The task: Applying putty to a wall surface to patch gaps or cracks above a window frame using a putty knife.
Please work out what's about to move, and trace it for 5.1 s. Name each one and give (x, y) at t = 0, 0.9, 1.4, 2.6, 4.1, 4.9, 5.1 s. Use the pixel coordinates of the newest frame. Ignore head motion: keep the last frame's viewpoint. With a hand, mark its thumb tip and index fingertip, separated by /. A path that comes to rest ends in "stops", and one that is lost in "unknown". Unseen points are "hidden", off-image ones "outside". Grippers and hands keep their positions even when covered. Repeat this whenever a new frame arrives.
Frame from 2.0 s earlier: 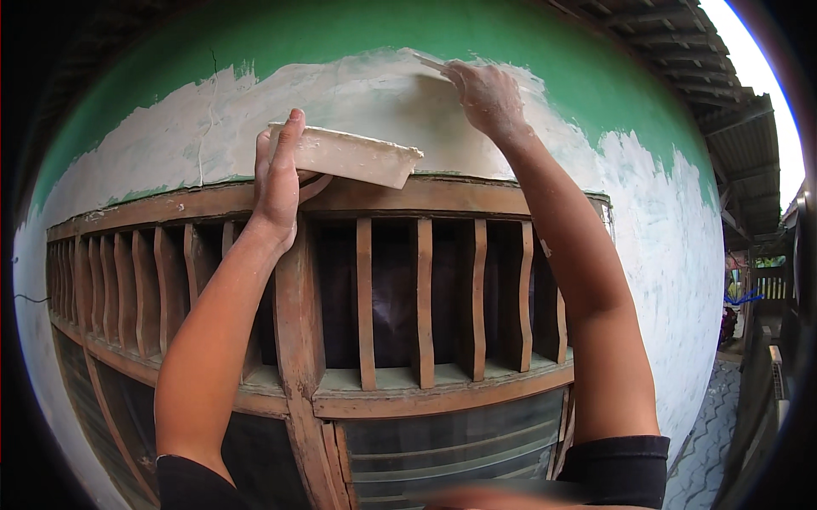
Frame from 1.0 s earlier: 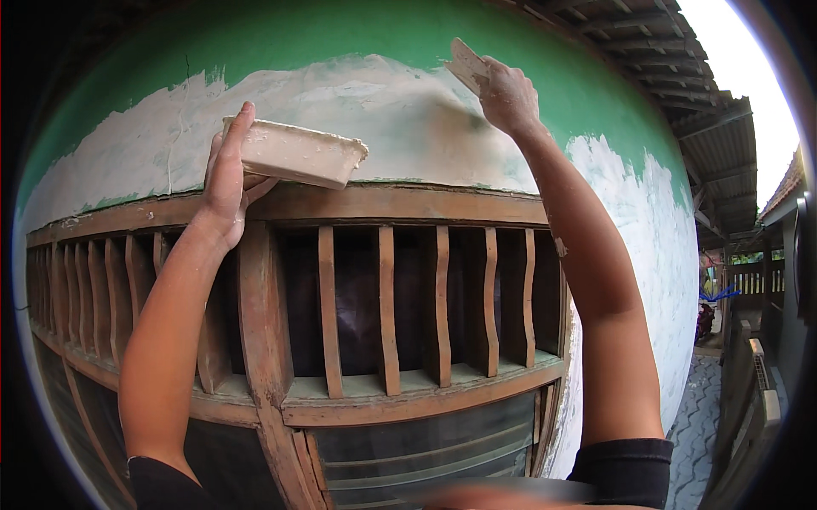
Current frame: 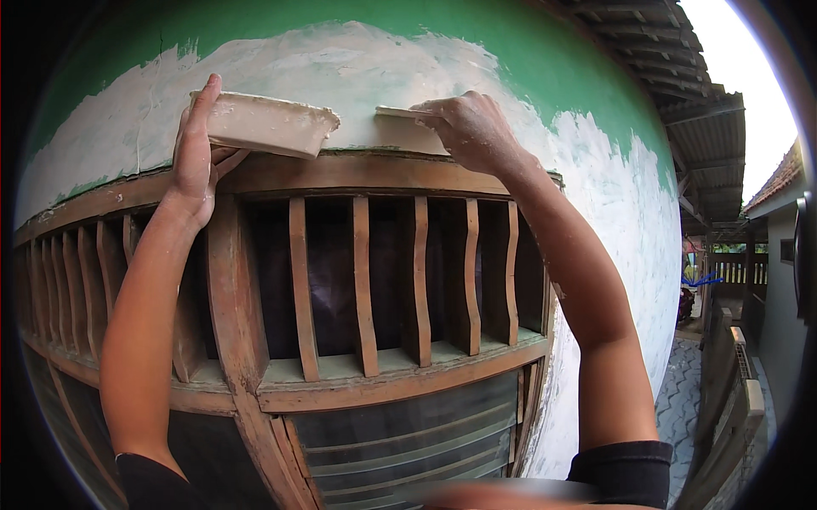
rectangular plastic putty tub: (267, 125) (284, 113) (232, 93) (192, 120) (202, 172) (232, 225) (274, 280)
flat putty scraper: (405, 113) (490, 71) (468, 52) (284, 61) (390, 39) (339, 109) (429, 140)
left hand: (218, 78)/(226, 99) (237, 65)/(241, 85) (181, 59)/(197, 78) (147, 93)/(160, 114) (142, 140)/(162, 152) (156, 190)/(186, 187) (182, 248)/(217, 229)
right hand: (434, 115)/(427, 106) (491, 85)/(490, 86) (474, 72)/(476, 68) (326, 74)/(325, 78) (415, 60)/(413, 61) (380, 121)/(384, 118) (449, 152)/(447, 148)

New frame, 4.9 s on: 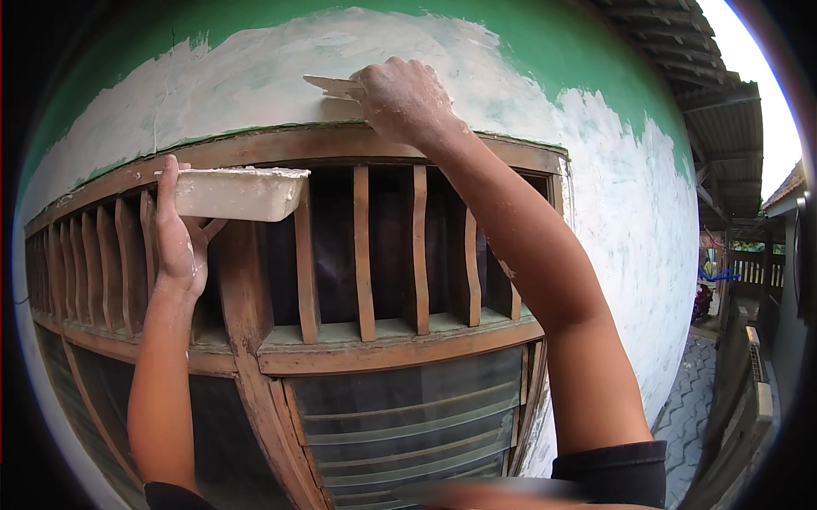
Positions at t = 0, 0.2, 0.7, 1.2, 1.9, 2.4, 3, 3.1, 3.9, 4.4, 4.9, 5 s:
rectangular plastic putty tub: (237, 194) (274, 242) (448, 369) (511, 435) (518, 448) (513, 452) (551, 459) (550, 460) (566, 454) (572, 453) (559, 467) (553, 474)
flat putty scraper: (337, 88) (417, 110) (566, 355) (600, 439) (564, 473) (573, 482) outside outside outside outside (590, 490) (598, 480)
left hand: (169, 162)/(197, 162) (190, 211)/(223, 198) (378, 343)/(412, 320) (466, 408)/(496, 394) (490, 416)/(512, 410) (482, 421)/(509, 418) (525, 446)/(545, 422) (526, 448)/(544, 421) (547, 468)/(555, 416) (532, 464)/(564, 436) (517, 476)/(553, 443) (511, 486)/(547, 448)
right hand: (376, 97)/(380, 95) (435, 120)/(436, 117) (582, 355)/(577, 344) (607, 446)/(609, 436) (559, 482)/(561, 472) (580, 494)/(578, 478) (581, 505)/(567, 504) (576, 506)/(564, 504) (578, 495)/(571, 497) (600, 487)/(592, 480) (599, 477)/(591, 471) (602, 474)/(591, 469)

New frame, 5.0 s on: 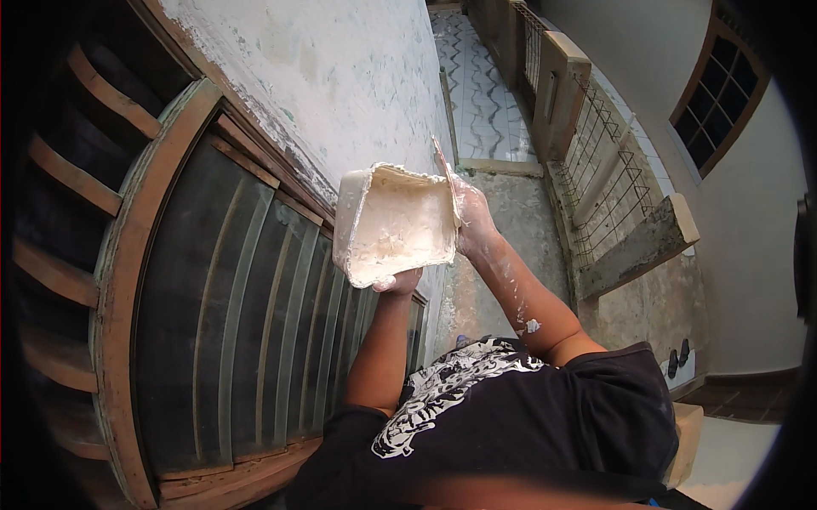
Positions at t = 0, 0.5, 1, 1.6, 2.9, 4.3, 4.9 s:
rectangular plastic putty tub: (396, 224) (391, 229) (355, 209) (380, 222) hidden (289, 254) (295, 233)
flat putty scraper: (448, 182) (463, 168) (494, 180) (462, 208) (304, 158) (346, 69) (350, 85)
left hand: (371, 289)/(358, 201) (347, 292)/(346, 211) (312, 254)/(328, 196) (368, 276)/(363, 210) unknown
right hand: (446, 175)/(428, 177) (466, 157)/(454, 158) (510, 174)/(506, 159) (471, 199)/(474, 184) (329, 178)/(306, 159) (358, 83)/(350, 76) (364, 95)/(358, 92)

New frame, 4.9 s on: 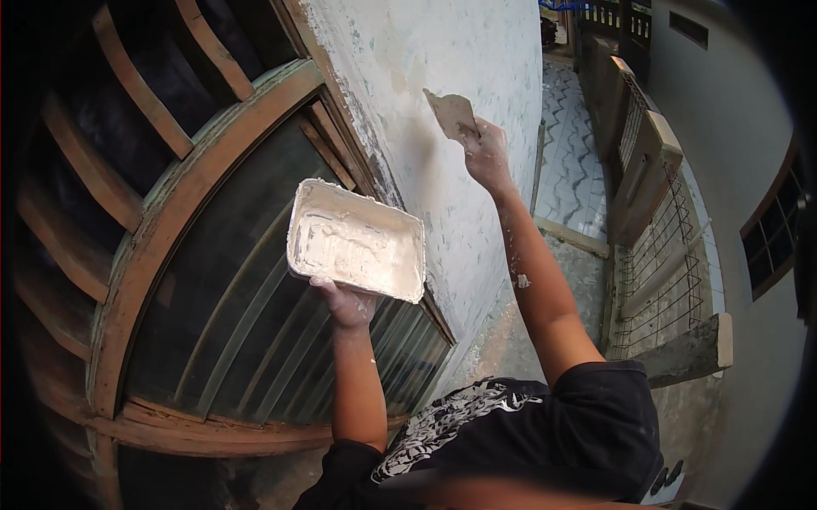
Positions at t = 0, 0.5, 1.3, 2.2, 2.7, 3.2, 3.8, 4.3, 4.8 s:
rectangular plastic putty tub: (356, 241) (365, 241) (377, 241) (375, 258) (390, 261) (407, 250) (442, 259) (456, 256) (443, 260)
flat putty scraper: (452, 116) (450, 134) (463, 208) (445, 249) (451, 259) (490, 284) (481, 271) (500, 244) (487, 235)
right hand: (462, 130)/(457, 125) (466, 146)/(459, 135) (470, 206)/(467, 200) (447, 260)/(444, 251) (459, 268)/(451, 257) (479, 269)/(466, 272) (472, 260)/(451, 256) (500, 233)/(486, 233) (496, 210)/(491, 208)

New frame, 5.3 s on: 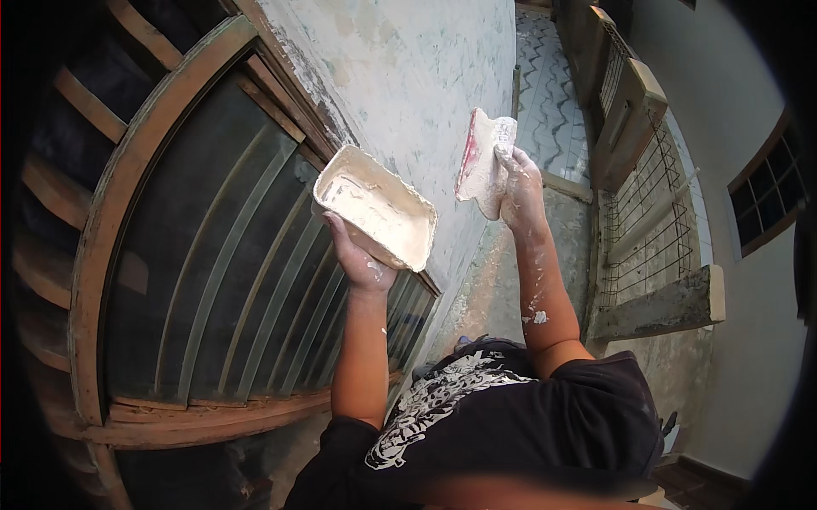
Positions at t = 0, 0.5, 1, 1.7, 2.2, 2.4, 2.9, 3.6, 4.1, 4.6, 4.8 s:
rectangular plastic putty tub: (375, 208) (375, 194) (415, 217) (414, 233) (375, 218) (376, 225) (369, 231) (360, 239) (368, 234) (359, 213) (348, 204)
flat putty scraper: (485, 161) (470, 214) (478, 196) (473, 203) (469, 162) (434, 153) (444, 149) (412, 193) (428, 204) (449, 182) (459, 206)
left hand: (321, 215)/(353, 181) (321, 224)/(352, 174) (372, 217)/(404, 191) (364, 214)/(406, 195) (324, 215)/(354, 189) (324, 221)/(353, 195) unknown
right hand: (506, 147)/(499, 143) (483, 195)/(476, 185) (497, 182)/(502, 168) (484, 189)/(477, 177) (466, 167)/(463, 167) (430, 173)/(433, 167) (442, 164)/(441, 162) (414, 214)/(415, 203) (428, 199)/(430, 201) (460, 181)/(461, 168) (468, 199)/(471, 182)

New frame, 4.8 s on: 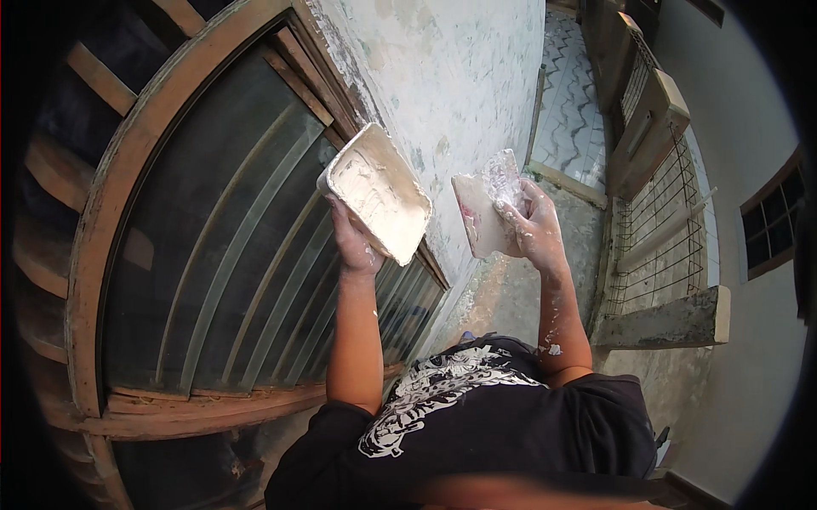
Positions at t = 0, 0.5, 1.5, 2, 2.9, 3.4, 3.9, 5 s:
rectangular plastic putty tub: (375, 194) (404, 206) (421, 201) (420, 203) (407, 222) (392, 237) (380, 234) (387, 224)
flat putty scraper: (489, 205) (402, 145) (458, 187) (418, 154) (470, 222) (480, 191) (429, 193) (427, 227)
left hand: (325, 194)/(362, 164) (357, 173)/(401, 163) (372, 174)/(415, 157) (373, 182)/(413, 164) (357, 208)/(392, 185) (347, 223)/(381, 200) (331, 221)/(365, 197) (338, 210)/(367, 189)
right hand: (500, 200)/(503, 182) (442, 156)/(443, 139) (475, 198)/(483, 172) (450, 170)/(451, 154) (473, 211)/(475, 200) (491, 190)/(487, 182) (438, 209)/(435, 200) (438, 243)/(431, 226)

